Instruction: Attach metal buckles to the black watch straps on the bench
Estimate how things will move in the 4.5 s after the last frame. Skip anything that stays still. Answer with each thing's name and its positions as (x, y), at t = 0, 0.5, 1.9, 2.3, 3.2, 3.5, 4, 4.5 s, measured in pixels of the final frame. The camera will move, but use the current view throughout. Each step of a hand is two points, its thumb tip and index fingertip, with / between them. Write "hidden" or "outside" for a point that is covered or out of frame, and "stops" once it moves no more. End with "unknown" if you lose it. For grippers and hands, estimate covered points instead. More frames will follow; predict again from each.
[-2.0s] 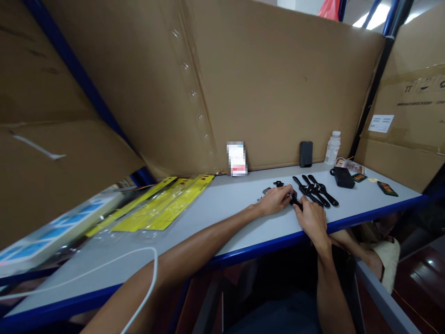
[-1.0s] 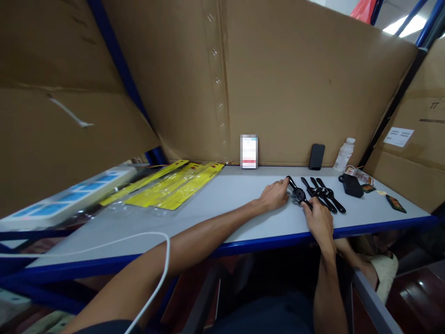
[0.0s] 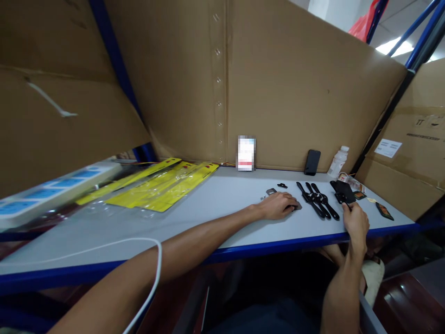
black wristwatch: (341, 196) (329, 201) stops
black wristwatch: (307, 198) (307, 198) (300, 215) (297, 211) (298, 210) (298, 212) (297, 210) (296, 208)
small shiny dark watch piece: (296, 206) (296, 207) (280, 187) stops
left hand: (293, 208)/(301, 210) (293, 208)/(301, 210) (297, 205)/(291, 209) (294, 205)/(293, 204) (290, 206)/(297, 206) (294, 206)/(294, 206) (293, 207)/(296, 209) (290, 205)/(297, 204)
right hand: (345, 205)/(346, 207) (337, 205)/(335, 204) (298, 218)/(299, 218) stops

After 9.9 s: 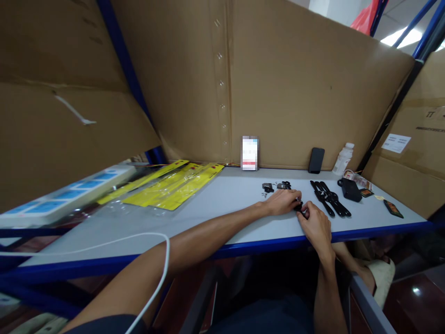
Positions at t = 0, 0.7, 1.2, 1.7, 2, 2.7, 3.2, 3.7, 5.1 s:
black wristwatch: (300, 207) (299, 208) (298, 204) (298, 200) (303, 195) (330, 189) (343, 198) (337, 203) (328, 201)
small shiny dark watch piece: hidden hidden hidden hidden (290, 197) (304, 205) (304, 204) (304, 204) hidden
left hand: (297, 202)/(299, 202) (296, 200)/(296, 199) (294, 203)/(297, 204) (288, 197)/(293, 192) (288, 199)/(292, 193) (301, 210)/(310, 206) (301, 210)/(310, 207) (301, 210)/(310, 207) (293, 195)/(292, 181)
right hand: (301, 213)/(302, 212) (299, 213)/(302, 213) (299, 212)/(303, 214) (304, 210)/(308, 212) (308, 206)/(311, 208) (336, 199)/(333, 203) (351, 201)/(350, 204) (343, 203)/(341, 201) unknown

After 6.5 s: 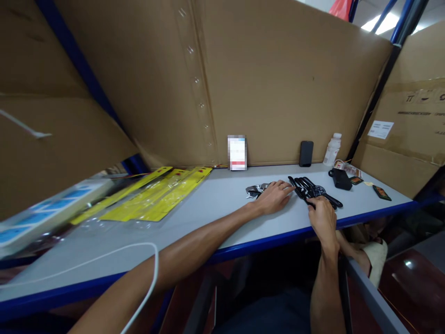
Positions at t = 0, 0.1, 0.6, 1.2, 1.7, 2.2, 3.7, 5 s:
black wristwatch: (302, 192) (301, 193) (304, 198) (303, 202) (302, 202) (301, 202) (298, 199) (286, 199)
left hand: (289, 196)/(296, 189) (293, 196)/(297, 189) (298, 197)/(302, 193) (298, 201)/(298, 198) (298, 201)/(297, 197) (300, 201)/(297, 200) (294, 198)/(295, 194) (282, 192)/(281, 195)
right hand: (313, 205)/(306, 201) (312, 206)/(303, 205) (309, 212)/(306, 209) (307, 211)/(306, 198) (304, 208)/(303, 201) (305, 209)/(303, 201) (301, 205)/(302, 202) (292, 205)/(290, 201)

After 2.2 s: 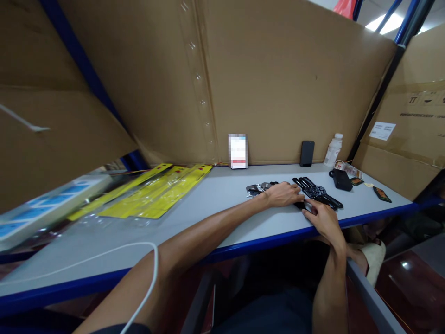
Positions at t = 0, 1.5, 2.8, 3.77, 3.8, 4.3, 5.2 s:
black wristwatch: (302, 202) (298, 199) (287, 198) stops
left hand: (300, 201)/(297, 200) (294, 198)/(295, 194) (282, 191)/(281, 195) (287, 197)/(284, 198) (286, 197)/(285, 198) (286, 196)/(283, 198) (282, 196)/(286, 191)
right hand: (305, 209)/(303, 201) (301, 205)/(303, 202) (292, 205)/(290, 201) stops

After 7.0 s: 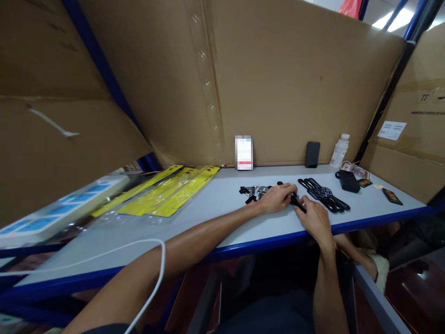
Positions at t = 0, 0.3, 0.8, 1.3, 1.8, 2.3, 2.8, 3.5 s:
black wristwatch: (294, 199) (293, 198) (293, 198) (293, 198) (294, 197) (294, 195) (293, 197) (346, 184)
left hand: (287, 196)/(296, 194) (290, 195)/(293, 195) (285, 197)/(294, 193) (292, 196)/(291, 196) (289, 194)/(292, 194) (282, 189)/(292, 182) (289, 189)/(293, 192) (288, 191)/(298, 190)
right hand: (297, 206)/(299, 204) (297, 207)/(299, 205) (297, 207)/(299, 205) (297, 206)/(299, 205) (299, 206)/(301, 204) (298, 205)/(302, 205) (299, 206)/(301, 206) (350, 191)/(350, 193)

